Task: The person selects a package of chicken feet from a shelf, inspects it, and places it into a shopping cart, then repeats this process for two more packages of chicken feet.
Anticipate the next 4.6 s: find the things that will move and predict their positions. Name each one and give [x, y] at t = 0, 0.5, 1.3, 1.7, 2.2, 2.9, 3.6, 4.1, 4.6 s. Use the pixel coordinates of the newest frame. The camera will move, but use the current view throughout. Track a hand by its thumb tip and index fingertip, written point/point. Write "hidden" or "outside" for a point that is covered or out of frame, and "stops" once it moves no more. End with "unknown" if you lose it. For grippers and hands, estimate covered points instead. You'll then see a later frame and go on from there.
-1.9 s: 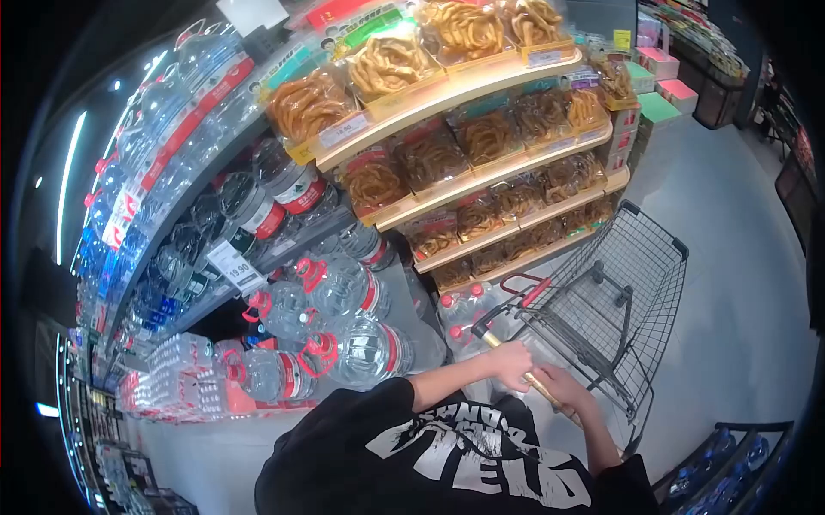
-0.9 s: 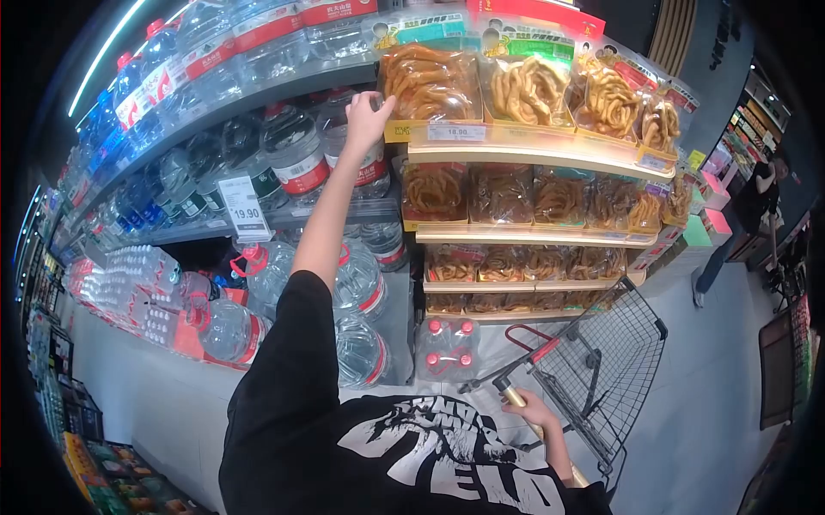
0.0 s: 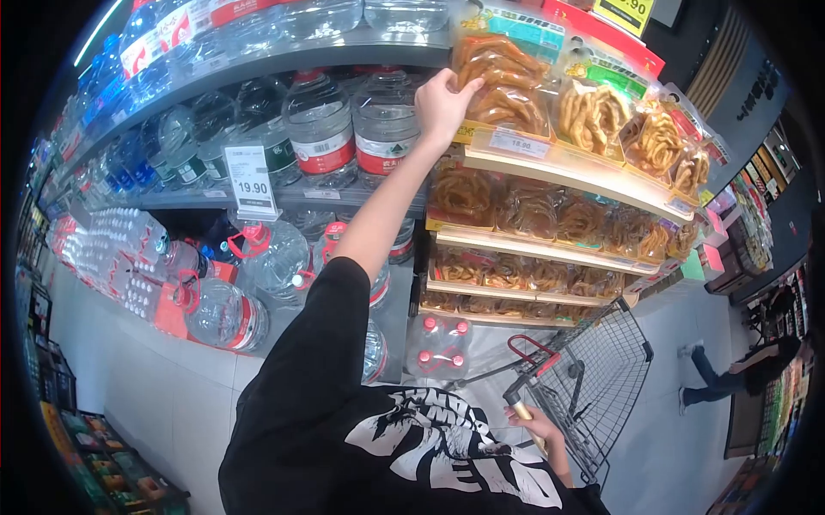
chicken feet package with teal label: [503, 75] [509, 45] [516, 347] [549, 371] [533, 365] [561, 400] [598, 392] [565, 370] [548, 371]
wire shopping cart: [583, 384] [586, 384] [597, 392] [597, 392] [597, 392] [597, 392] [585, 397] [586, 385] [582, 382]
left hand: [481, 84]/[453, 95] [477, 6]/[468, 6] [486, 337]/[485, 337] [523, 358]/[518, 351] [546, 369]/[558, 393] [570, 379]/[556, 378] [529, 386]/[521, 376] [525, 386]/[524, 376] [525, 392]/[523, 382]
right hand: [511, 424]/[506, 409] [511, 422]/[511, 410] [552, 375]/[534, 364] [568, 404]/[553, 385] [597, 442]/[550, 436] [611, 443]/[605, 409] [604, 391]/[599, 389] [566, 374]/[567, 373] [551, 383]/[556, 388]

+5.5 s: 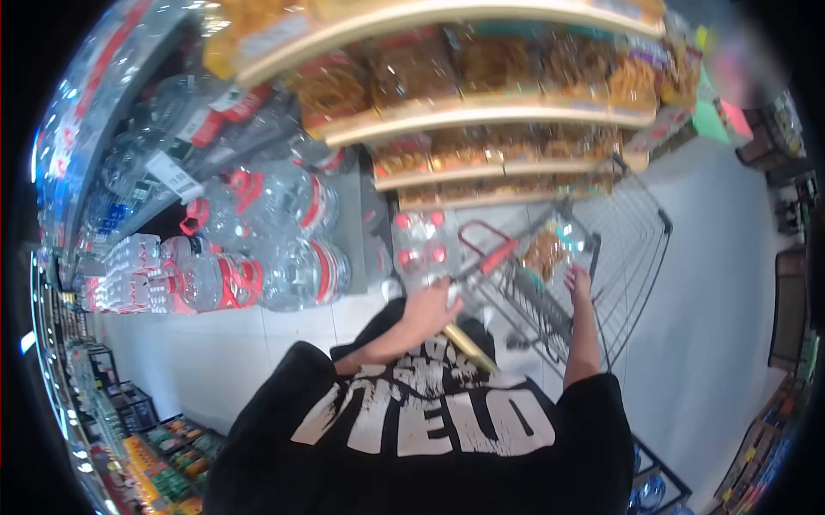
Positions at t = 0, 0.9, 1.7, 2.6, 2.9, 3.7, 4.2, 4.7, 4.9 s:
chicken feet package with blue label: [251, 19] outside outside [94, 76] [408, 238] [479, 279] [489, 285] stops
left hand: [458, 298]/[447, 287] [209, 40]/[203, 38] [236, 24]/[220, 38] [97, 107]/[99, 127] [367, 251]/[348, 262] [452, 297]/[443, 296] [470, 307]/[462, 301] [462, 310]/[458, 303] [452, 300]/[456, 305]
right hand: [574, 264]/[572, 264] [405, 247]/[407, 239] [401, 267]/[404, 260] [405, 268]/[404, 261] [472, 270]/[457, 251] [507, 307]/[500, 288] [522, 308]/[516, 285] [517, 308]/[512, 291] [518, 308]/[514, 292]

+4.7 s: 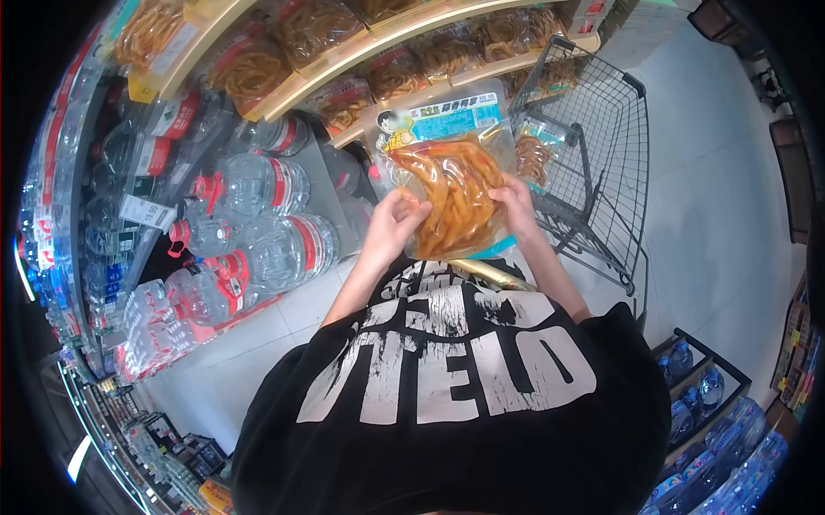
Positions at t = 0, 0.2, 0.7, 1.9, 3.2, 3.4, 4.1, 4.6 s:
chicken feet package with blue label: [447, 180] [448, 180] [442, 176] [443, 185] [512, 152] [597, 161] [568, 170] [531, 154]
wire shopping cart: [576, 167] [576, 167] [576, 167] [576, 167] [576, 167] [563, 174] [560, 174] [553, 179]
left hand: [426, 207]/[420, 203] [406, 197]/[417, 204] [387, 168]/[416, 180] [450, 192]/[461, 230] [451, 189]/[434, 154] [460, 223]/[452, 195] [439, 211]/[435, 187] [430, 221]/[428, 195]
right hand: [489, 191]/[479, 176] [490, 190]/[481, 176] [524, 191]/[471, 186] [523, 171]/[492, 160] [535, 157]/[538, 146] [606, 167]/[613, 160] [571, 173]/[577, 170] [545, 156]/[551, 162]

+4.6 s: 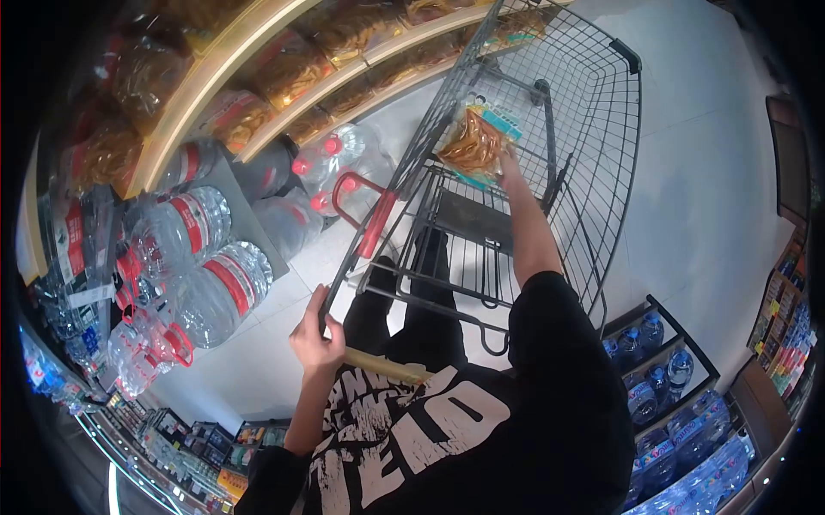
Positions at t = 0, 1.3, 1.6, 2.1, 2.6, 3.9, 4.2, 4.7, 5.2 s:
chicken feet package with teal label: hidden hidden hidden hidden hidden hidden hidden [262, 371] [300, 369]
wire shopping cart: [503, 187] [505, 177] [509, 170] [526, 165] stops
left hand: [326, 317]/[317, 287] [325, 320]/[320, 289] [328, 315]/[322, 292] [301, 320]/[291, 306] unknown
right hand: [496, 145]/[506, 146] [491, 153]/[508, 160] [479, 164]/[488, 166] [339, 183]/[340, 161] [272, 322]/[277, 315] [269, 315]/[283, 314] [265, 320]/[275, 318] [265, 332]/[271, 327] [332, 325]/[310, 301]

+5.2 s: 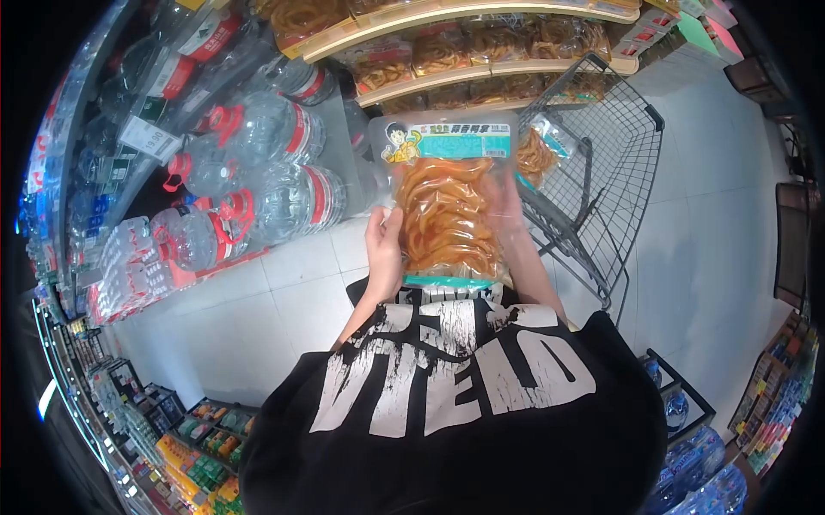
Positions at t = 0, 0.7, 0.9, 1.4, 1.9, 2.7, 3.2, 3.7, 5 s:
chicken feet package with teal label: [449, 206] [467, 205] [472, 203] [541, 225] [548, 240] [537, 237] [470, 202] [426, 208] [456, 208]
left hand: [399, 208]/[399, 220] [427, 207]/[421, 215] [434, 215]/[425, 220] [473, 315]/[501, 304] [486, 322]/[506, 318] [490, 280]/[502, 266] [436, 211]/[436, 205] [429, 215]/[454, 214] [465, 253]/[478, 284]
right hand: [505, 166]/[469, 164] [496, 174]/[498, 174] [505, 172]/[505, 171] [534, 176]/[516, 172] [531, 194]/[515, 195] [540, 198]/[502, 183] [524, 172]/[505, 156] [557, 168]/[509, 147] [524, 172]/[501, 160]

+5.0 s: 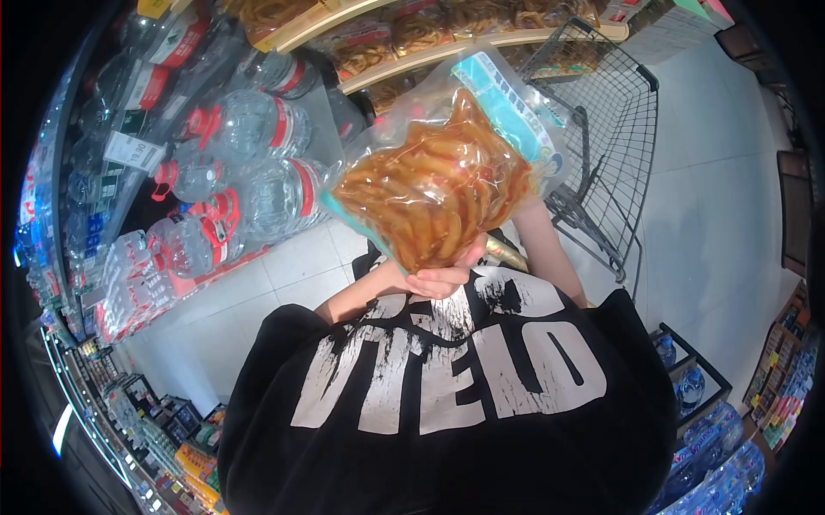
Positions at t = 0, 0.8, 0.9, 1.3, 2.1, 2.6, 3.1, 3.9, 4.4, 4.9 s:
chicken feet package with teal label: [438, 174] [385, 150] [406, 144] [437, 152] [566, 166] [598, 180] [580, 120] [536, 123] [544, 131] [517, 119]
wire shopping cart: [586, 152] [586, 152] [586, 152] [586, 152] [567, 150] [539, 130] [539, 128] [536, 95] [521, 86] [535, 98]
left hand: [454, 224]/[472, 258] [413, 185]/[457, 212] [396, 161]/[421, 160] [391, 159]/[399, 152] [457, 195]/[455, 184] [451, 203]/[446, 203] [450, 200]/[447, 198] [455, 195]/[447, 190] [450, 198]/[440, 192] [457, 186]/[449, 183]
right hand: [517, 138]/[491, 126] [539, 138]/[516, 125] [536, 125]/[498, 114] [498, 128]/[469, 123] [531, 128]/[539, 145] [576, 153]/[567, 147] [606, 132]/[594, 125] [552, 127]/[548, 121] [559, 122]/[552, 126] [500, 78]/[502, 69]

